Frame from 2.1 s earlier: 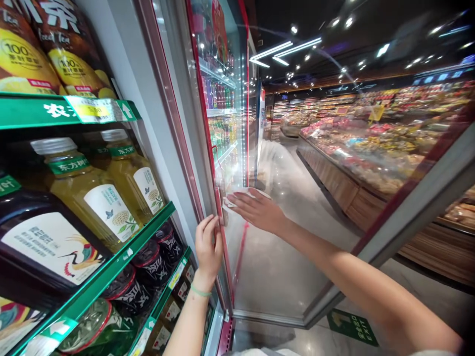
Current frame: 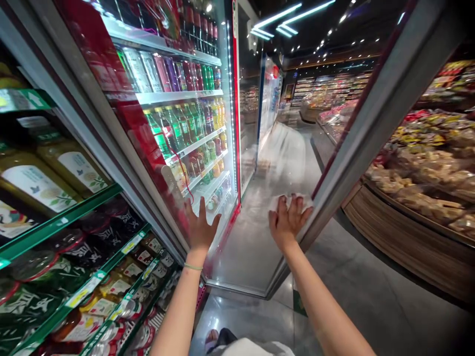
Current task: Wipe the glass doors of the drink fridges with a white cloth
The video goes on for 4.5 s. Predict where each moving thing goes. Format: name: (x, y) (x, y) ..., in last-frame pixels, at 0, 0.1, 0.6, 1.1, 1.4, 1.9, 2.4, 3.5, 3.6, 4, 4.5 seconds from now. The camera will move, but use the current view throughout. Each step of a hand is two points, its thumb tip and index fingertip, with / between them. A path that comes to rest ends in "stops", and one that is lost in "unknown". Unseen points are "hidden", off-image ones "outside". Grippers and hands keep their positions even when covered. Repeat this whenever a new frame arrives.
white cloth: (295, 205) (286, 203) (229, 202) (214, 192) (196, 198) (167, 184) (173, 200) (273, 218) (274, 220) (279, 225) (280, 225)
left hand: (217, 215)/(202, 199) (211, 214)/(194, 198) (192, 210)/(178, 196) (181, 210)/(166, 197) (165, 212)/(160, 198) (152, 220)/(150, 207) (147, 224)/(148, 212) (198, 219)/(183, 201) (198, 219)/(182, 201) (199, 217)/(184, 200) (200, 215)/(182, 201)
right hand: (270, 214)/(276, 201) (262, 209)/(268, 195) (229, 204)/(223, 195) (206, 201)/(199, 193) (189, 204)/(178, 200) (171, 201)/(155, 194) (180, 210)/(164, 206) (258, 224)/(257, 213) (263, 226)/(265, 215) (273, 227)/(280, 219) (269, 227)/(273, 220)

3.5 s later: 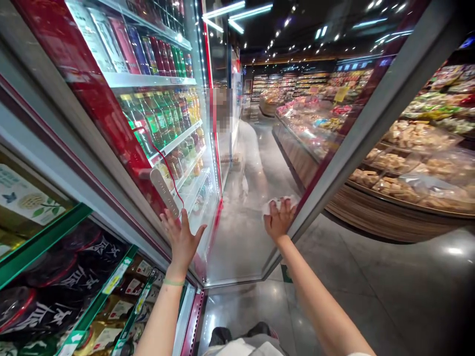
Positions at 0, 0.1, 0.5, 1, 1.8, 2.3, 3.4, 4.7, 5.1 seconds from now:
white cloth: (280, 207) (282, 208) (285, 213) (284, 212) (247, 221) (245, 221) (212, 229) (176, 236) (194, 240)
left hand: (205, 225)/(183, 208) (204, 225)/(183, 208) (204, 222)/(183, 207) (204, 220)/(185, 209) (213, 231)/(211, 226) (213, 234)/(208, 229) (198, 242)/(194, 243) (198, 253)/(196, 253) (201, 255)/(197, 255)
right hand: (265, 216)/(263, 205) (270, 217)/(274, 206) (278, 215)/(287, 207) (272, 216)/(279, 209) (245, 224)/(242, 219) (241, 226)/(237, 222) (213, 228)/(202, 231) (182, 240)/(167, 240) (197, 245)/(185, 240)

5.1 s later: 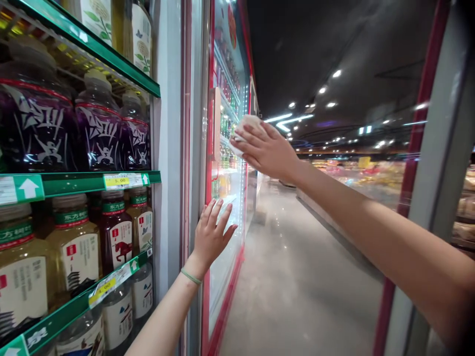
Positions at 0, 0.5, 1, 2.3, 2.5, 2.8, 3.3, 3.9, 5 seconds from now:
white cloth: (247, 135) (262, 176) (271, 197) (387, 208) (399, 215) (308, 223) (278, 176) (222, 155) (217, 206)
left hand: (235, 224)/(232, 205) (234, 225)/(233, 207) (233, 226)/(234, 208) (233, 226)/(236, 208) (233, 226)/(236, 208) (234, 226)/(236, 209) (233, 225)/(235, 210) (241, 257)/(235, 235) (226, 297)/(228, 276)
right hand: (245, 159)/(232, 144) (259, 192)/(246, 177) (276, 209)/(267, 192) (361, 223)/(377, 200) (363, 224)/(381, 201) (308, 228)/(302, 210) (267, 201)/(260, 183) (221, 183)/(206, 167) (218, 231)/(202, 218)

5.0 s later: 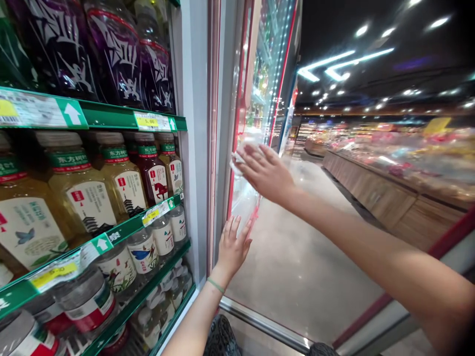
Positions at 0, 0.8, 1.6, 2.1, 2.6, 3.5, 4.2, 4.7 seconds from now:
white cloth: (246, 157) (259, 197) (337, 206) (403, 211) (417, 235) (308, 226) (240, 249) (242, 228)
left hand: (247, 237)/(250, 222) (248, 241)/(251, 225) (267, 235)/(267, 214) (313, 229)/(322, 203) (315, 229)/(324, 204) (261, 236)/(261, 215) (224, 253)/(227, 237) (240, 232)/(243, 217)
right hand: (245, 183)/(230, 168) (266, 202)/(251, 191) (324, 216)/(316, 202) (364, 227)/(373, 208) (385, 238)/(410, 222) (296, 236)/(296, 223) (247, 264)/(231, 255) (247, 245)/(232, 234)

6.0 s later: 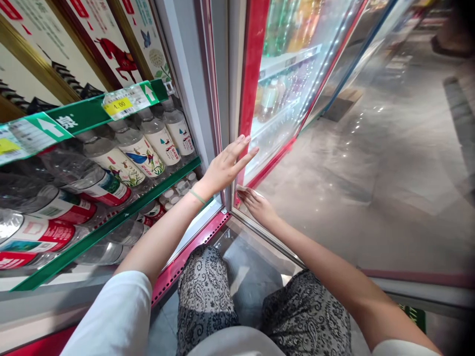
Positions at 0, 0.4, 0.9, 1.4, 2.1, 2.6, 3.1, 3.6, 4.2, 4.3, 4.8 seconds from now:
white cloth: (244, 192) (242, 204) (240, 214) (253, 220) (267, 218) (276, 215) (279, 210) (240, 211) (267, 214) (273, 218) (296, 211)
left hand: (239, 162)/(257, 150) (232, 185)/(250, 178) (234, 198)/(250, 189) (234, 210)/(244, 194) (242, 217)/(250, 201) (245, 216)/(259, 203) (237, 210)/(247, 194) (224, 211)/(229, 197) (244, 212)/(251, 198) (252, 211)/(261, 199) (267, 194)/(279, 183)
right hand: (248, 206)/(236, 197) (247, 217)/(237, 209) (247, 224)/(239, 218) (256, 229)/(246, 220) (269, 226)/(261, 213) (277, 224)/(269, 211) (273, 216)/(268, 202) (243, 220)/(236, 212) (267, 225)/(257, 213) (274, 227)/(264, 215) (286, 213)/(289, 202)

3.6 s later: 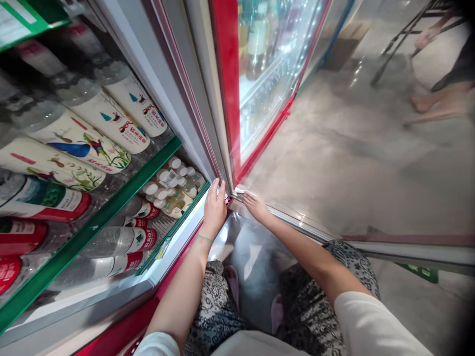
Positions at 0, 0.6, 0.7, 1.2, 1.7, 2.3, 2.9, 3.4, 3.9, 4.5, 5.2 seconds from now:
white cloth: (242, 194) (272, 192) (281, 196) (309, 184) (310, 162) (377, 146) (369, 173) (394, 201) (368, 207) (321, 206) (351, 202)
left hand: (222, 199)/(225, 181) (246, 195)/(252, 178) (256, 193)/(265, 177) (272, 169)/(288, 151) (264, 150)/(285, 129) (267, 146)/(284, 119) (310, 164)/(342, 141) (322, 173)/(367, 155) (302, 179)/(328, 162) (293, 183)/(307, 167) (278, 184)/(278, 169)
right hand: (246, 203)/(237, 196) (274, 205)/(261, 193) (283, 206)/(270, 195) (297, 188)/(300, 174) (307, 170)/(303, 152) (326, 159)/(355, 132) (334, 176)/(376, 162) (367, 190)/(425, 192) (376, 208)/(419, 213) (327, 205)/(347, 202) (353, 203)/(378, 207)

